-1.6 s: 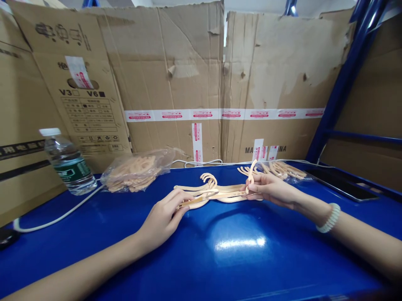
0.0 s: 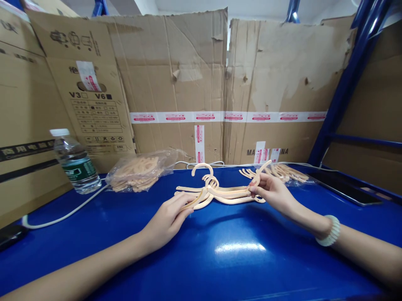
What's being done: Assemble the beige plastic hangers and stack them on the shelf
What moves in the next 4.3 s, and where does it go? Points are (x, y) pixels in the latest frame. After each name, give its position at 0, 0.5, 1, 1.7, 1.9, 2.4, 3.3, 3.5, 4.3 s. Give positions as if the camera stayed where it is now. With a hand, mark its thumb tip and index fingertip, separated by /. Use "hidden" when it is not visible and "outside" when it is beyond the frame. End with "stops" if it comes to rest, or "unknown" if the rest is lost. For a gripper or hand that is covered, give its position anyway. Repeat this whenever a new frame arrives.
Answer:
beige plastic hanger: (208, 187) (202, 183) (214, 202) (212, 197) (212, 196) (212, 196) (212, 196) (212, 196) (215, 185)
beige plastic hanger: (213, 197) (213, 197) (213, 197) (213, 197) (213, 197) (213, 197) (213, 197) (213, 197) (215, 182)
stack of beige plastic hangers: (214, 189) (214, 189) (214, 189) (214, 189) (214, 189) (214, 189) (214, 189) (214, 189) (214, 177)
beige hanger end piece: (259, 174) (262, 170) (266, 199) (261, 198) (260, 197) (268, 201) (268, 201) (268, 201) (265, 185)
beige hanger end piece: (261, 199) (261, 199) (261, 199) (261, 199) (261, 199) (261, 199) (261, 199) (261, 199) (262, 180)
left hand: (192, 207)/(200, 203) (191, 202)/(194, 199) (190, 212)/(191, 214) (185, 209)/(192, 207) (186, 209)/(192, 206) (186, 209)/(194, 205) (187, 210)/(195, 207) (194, 212)/(198, 196) (209, 191)/(204, 177)
right hand: (246, 187)/(255, 188) (262, 168)/(260, 168) (267, 197)/(268, 196) (265, 196)/(267, 196) (265, 193)/(266, 193) (265, 172)/(267, 174) (240, 169)/(232, 169) (238, 170)/(232, 165) (224, 190)/(224, 175)

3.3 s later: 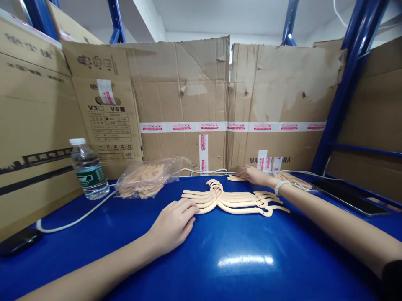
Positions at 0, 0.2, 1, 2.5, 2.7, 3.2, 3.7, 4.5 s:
beige plastic hanger: (217, 203) (217, 203) (219, 193) stops
beige plastic hanger: (217, 198) (217, 198) (219, 190) stops
beige hanger end piece: (273, 210) (273, 210) (268, 193) (262, 194) stops
beige hanger end piece: hidden hidden hidden (239, 178) (239, 178) (239, 178) (245, 175) (195, 203)
beige hanger end piece: (268, 201) (268, 201) (265, 188) hidden hidden hidden hidden (261, 188)
left hand: (193, 217)/(200, 214) (200, 219)/(203, 203) (213, 199)/(208, 185) (200, 228)/(213, 223) (201, 227)/(213, 222) (201, 227)/(214, 223) (201, 227)/(214, 223) (207, 205)/(204, 213)
right hand: (243, 177)/(235, 177) (241, 178)/(235, 173) (229, 198)/(227, 183) (255, 180)/(245, 177) (255, 181)/(244, 179) (255, 182)/(244, 179) (256, 177)/(245, 176) (223, 232)/(209, 216)

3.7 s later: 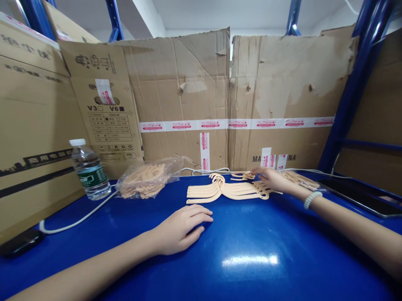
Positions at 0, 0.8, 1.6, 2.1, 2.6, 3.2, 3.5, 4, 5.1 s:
beige plastic hanger: (222, 193) (222, 193) (222, 190) (231, 179) (230, 186) (227, 192) (227, 193) (228, 192) (226, 209)
beige hanger end piece: (247, 174) (195, 204) (176, 192) (176, 190) (179, 190) (178, 191) (176, 192) (174, 193) (164, 229)
left hand: (202, 229)/(216, 225) (207, 206)/(205, 214) (196, 197)/(190, 199) (191, 194)/(185, 198) (192, 196)/(187, 199) (191, 200)/(185, 200) (191, 202)/(183, 201) (190, 203)/(182, 202) (217, 263)/(227, 243)
right hand: (259, 176)/(248, 175) (225, 234)/(210, 218) (240, 196)/(240, 197) (242, 191)/(243, 190) (243, 194)/(245, 192) (242, 193)/(239, 191) (242, 194)/(239, 194) (241, 199)/(239, 198) (241, 216)/(246, 217)

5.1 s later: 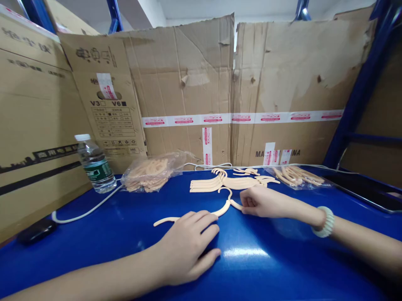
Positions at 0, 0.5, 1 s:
beige plastic hanger: (229, 202) (226, 194) (225, 193)
beige hanger end piece: (168, 221) (174, 200) (175, 200)
left hand: (219, 253)/(229, 235) (212, 233)/(218, 216) (212, 233)/(214, 213)
right hand: (243, 210)/(248, 211) (241, 197)/(242, 201) (261, 199)/(255, 198)

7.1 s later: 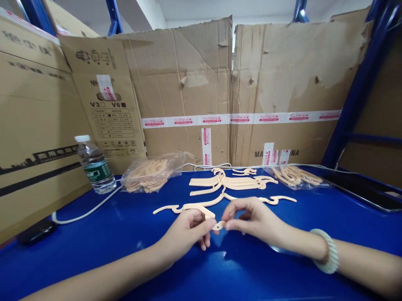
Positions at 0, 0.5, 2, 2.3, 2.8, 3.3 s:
beige plastic hanger: (222, 185) (222, 184) (228, 184) (227, 189) (225, 172) (229, 177)
beige hanger end piece: (205, 212) (184, 195) (177, 187) (174, 189) (167, 186) (168, 211)
beige hanger end piece: (266, 183) hidden hidden hidden hidden (283, 196)
left hand: (220, 219)/(215, 227) (203, 201)/(193, 207) (191, 194)/(180, 194) (188, 196)/(179, 196) (183, 190)/(179, 190) (200, 228)/(211, 230)
right hand: (223, 225)/(224, 223) (247, 190)/(245, 189) (251, 186)/(251, 184) (249, 190)/(249, 187) (246, 190)/(246, 189) (256, 194)/(250, 190)

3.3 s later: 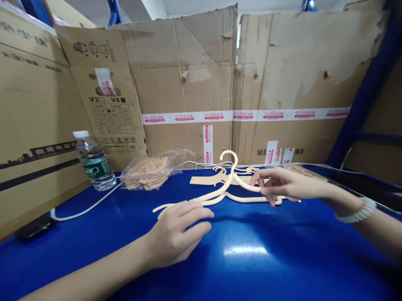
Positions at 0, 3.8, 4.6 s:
beige plastic hanger: (232, 176) (227, 200) (228, 199)
beige hanger end piece: (168, 210) (160, 206) (164, 203)
beige hanger end piece: (288, 196) (283, 205) hidden
left hand: (201, 228)/(212, 231) (194, 214)/(201, 215) (195, 214)/(205, 211)
right hand: (260, 194)/(253, 189) (275, 182)/(268, 182) (252, 206)/(252, 202)

